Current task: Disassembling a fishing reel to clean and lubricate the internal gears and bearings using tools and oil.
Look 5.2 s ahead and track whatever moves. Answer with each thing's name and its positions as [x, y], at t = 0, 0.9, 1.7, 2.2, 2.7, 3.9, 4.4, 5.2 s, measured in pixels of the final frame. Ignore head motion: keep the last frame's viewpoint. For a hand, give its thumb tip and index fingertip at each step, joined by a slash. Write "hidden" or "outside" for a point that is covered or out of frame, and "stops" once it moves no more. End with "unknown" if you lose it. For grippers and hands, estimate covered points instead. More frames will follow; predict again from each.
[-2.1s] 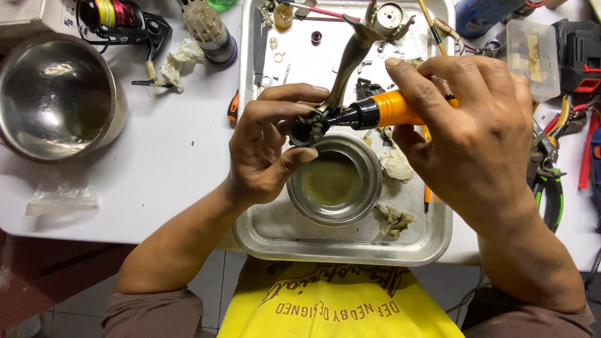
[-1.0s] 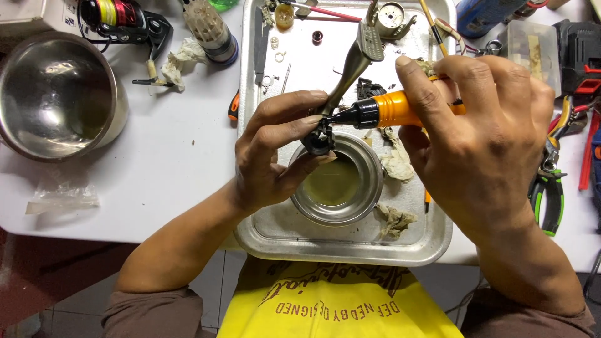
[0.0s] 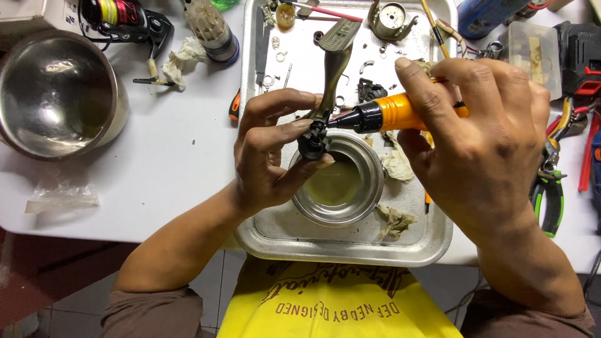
fishing reel body with bronze foot: [318, 130] [277, 79] [297, 102] [331, 114] [340, 124] [335, 120] [338, 123] [341, 131]
orange oil bottle with black nozzle: [400, 112] [412, 14] hidden hidden hidden hidden hidden hidden
left hand: [325, 157]/[301, 126] [256, 96]/[244, 66] [265, 94]/[284, 67] [304, 135]/[295, 101] [315, 146]/[304, 113] [306, 140]/[297, 107] [310, 145]/[300, 112] [319, 155]/[306, 119]
right hand: [411, 111]/[406, 59] [389, 46]/[395, 14] unknown

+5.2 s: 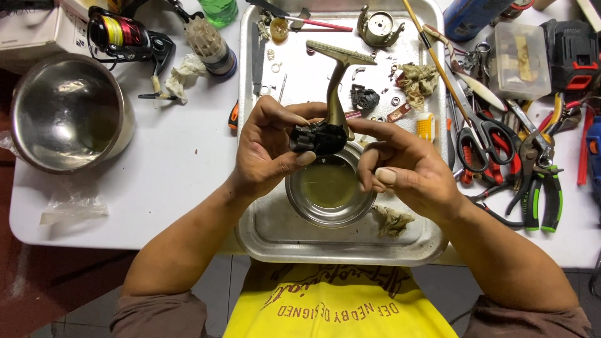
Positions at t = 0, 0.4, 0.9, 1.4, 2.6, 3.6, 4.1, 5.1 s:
fishing reel body with bronze foot: [328, 134] [340, 153] [342, 159] [340, 164] [340, 174] [338, 166] stops
left hand: [308, 158]/[294, 125] [319, 172]/[311, 141] [323, 179]/[315, 148] [320, 182]/[314, 153] [324, 192]/[334, 166] [321, 186]/[327, 159] stops
right hand: [381, 176]/[354, 123] [372, 156]/[368, 142] [371, 157]/[367, 148] [373, 173]/[372, 163] [365, 157]/[360, 151] stops

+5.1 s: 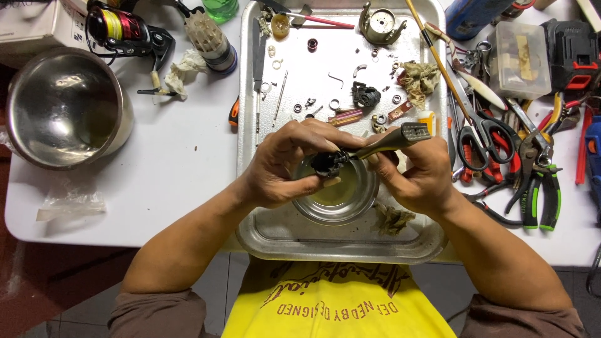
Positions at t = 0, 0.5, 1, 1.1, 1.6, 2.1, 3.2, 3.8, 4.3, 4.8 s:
fishing reel body with bronze foot: [339, 159] [340, 154] [338, 158] [339, 155] [340, 155] [341, 159] [342, 144] [331, 142] stops
left hand: [323, 180]/[331, 153] [323, 175]/[329, 146] [323, 176]/[330, 149] [323, 174]/[327, 147] [324, 175]/[330, 146] [332, 180]/[334, 151] [336, 161]/[328, 112] [340, 169]/[337, 98] [339, 162]/[337, 101] [336, 162]/[335, 103]
right hand: [372, 155]/[366, 146] [368, 162]/[367, 151] [371, 158]/[370, 148] [372, 158]/[371, 149] [370, 156]/[370, 146] [370, 155]/[369, 142] [369, 150]/[362, 146] [366, 156]/[357, 127] [368, 158]/[362, 114] [367, 166]/[362, 126]

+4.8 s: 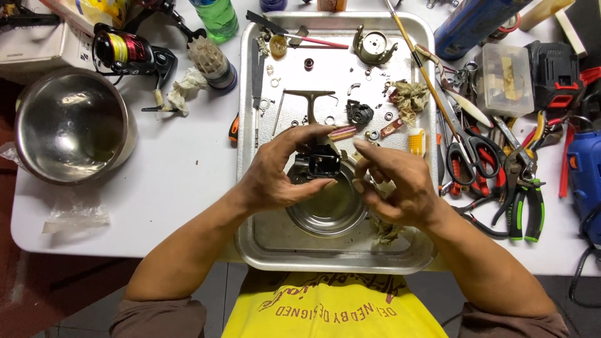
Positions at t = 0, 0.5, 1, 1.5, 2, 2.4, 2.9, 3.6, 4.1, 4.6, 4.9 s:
left hand: [331, 180]/[329, 126] [333, 183]/[332, 126] [335, 182]/[334, 125] [335, 189]/[336, 132] [336, 194]/[337, 136] [338, 194]/[339, 138] [333, 189]/[332, 129] [337, 195]/[337, 137] stops
right hand: [359, 183]/[355, 146] [356, 175]/[345, 155] [361, 178]/[355, 150] [361, 176]/[352, 161] [361, 184]/[351, 171] [360, 185]/[350, 169] [361, 189]/[351, 159] [359, 188]/[349, 163] [359, 186]/[358, 154] [358, 187]/[348, 172] [359, 188]/[347, 167]

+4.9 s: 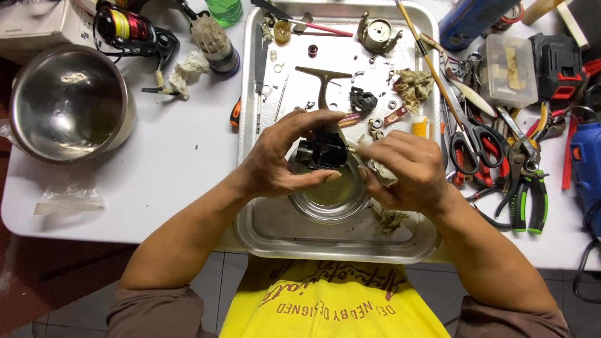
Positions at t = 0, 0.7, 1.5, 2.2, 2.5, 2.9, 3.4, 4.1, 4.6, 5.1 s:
right hand: [362, 169]/[351, 147] [362, 171]/[352, 144] [364, 167]/[352, 147] [364, 169]/[372, 140] [371, 170]/[396, 114] [367, 173]/[389, 126] [363, 172]/[369, 146] [364, 173]/[381, 127] [362, 172]/[352, 152] [360, 171]/[357, 141]

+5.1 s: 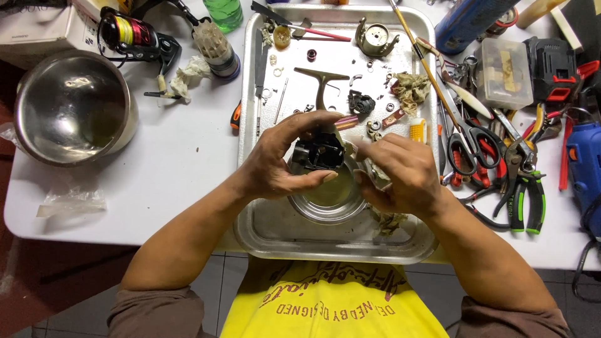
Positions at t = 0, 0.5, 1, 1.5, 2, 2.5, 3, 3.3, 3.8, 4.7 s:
right hand: [358, 172]/[355, 143] [361, 173]/[374, 129] [358, 176]/[349, 165] [357, 171]/[357, 151] [362, 174]/[364, 137] [363, 169]/[390, 118] [360, 171]/[379, 127] [362, 175]/[366, 138] stops

